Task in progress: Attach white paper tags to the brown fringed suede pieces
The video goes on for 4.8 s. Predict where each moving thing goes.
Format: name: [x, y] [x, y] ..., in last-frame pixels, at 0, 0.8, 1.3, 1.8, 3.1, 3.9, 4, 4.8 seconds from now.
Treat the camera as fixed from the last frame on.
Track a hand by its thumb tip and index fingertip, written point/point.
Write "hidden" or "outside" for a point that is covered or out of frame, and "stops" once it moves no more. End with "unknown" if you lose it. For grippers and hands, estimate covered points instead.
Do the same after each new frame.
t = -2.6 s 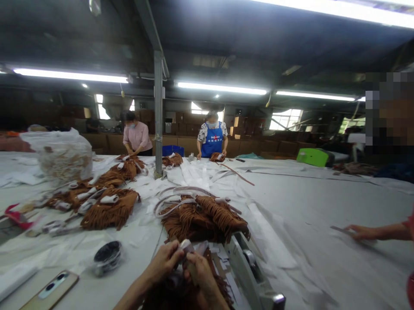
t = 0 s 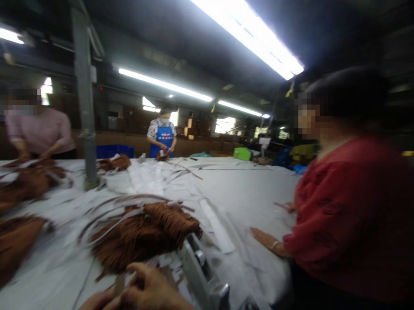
white paper tag: hidden hidden [118, 285] [117, 285] [109, 280] [112, 285] [116, 286] [108, 288]
left hand: [136, 278]/[134, 282] [122, 289]/[126, 295] [121, 284]/[124, 295] [122, 282]/[123, 294] [107, 281]/[109, 293] [112, 269]/[112, 280] [114, 269]/[112, 282] [111, 294]/[108, 298]
right hand: [148, 263]/[144, 269] [122, 282]/[113, 288] [119, 291]/[108, 291] [129, 287]/[114, 284] [116, 283]/[107, 276] [116, 290]/[103, 283] [116, 293]/[107, 283] [120, 279]/[120, 284]

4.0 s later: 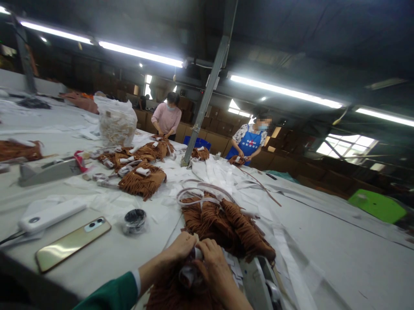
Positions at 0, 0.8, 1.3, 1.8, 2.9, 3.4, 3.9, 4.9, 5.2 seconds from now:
brown fringed suede bag with strap: [181, 291] [183, 294] [183, 290] [185, 290] hidden [197, 300] [194, 298] outside outside
left hand: [196, 239]/[194, 248] [198, 257]/[196, 258] [198, 254]/[198, 253] [198, 253]/[197, 252] [206, 254]/[201, 258] [202, 267]/[207, 260] [202, 251]/[202, 254] [195, 261]/[195, 257] [193, 257]/[192, 254]
right hand: [198, 259]/[195, 246] [201, 250]/[200, 254] [201, 250]/[196, 249] [201, 247]/[198, 250] [206, 257]/[201, 255] [206, 257]/[201, 259] [200, 262]/[195, 245] outside outside

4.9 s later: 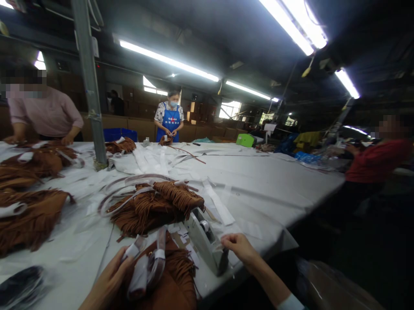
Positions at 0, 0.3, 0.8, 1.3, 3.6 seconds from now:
brown fringed suede bag with strap: [162, 280] [160, 281] [160, 283] [149, 290] [138, 295]
white paper tag: [131, 252] [130, 253] [129, 253] [134, 249] [118, 243]
right hand: [221, 236]/[222, 244] [228, 245]/[231, 255] [229, 257]/[230, 267] unknown

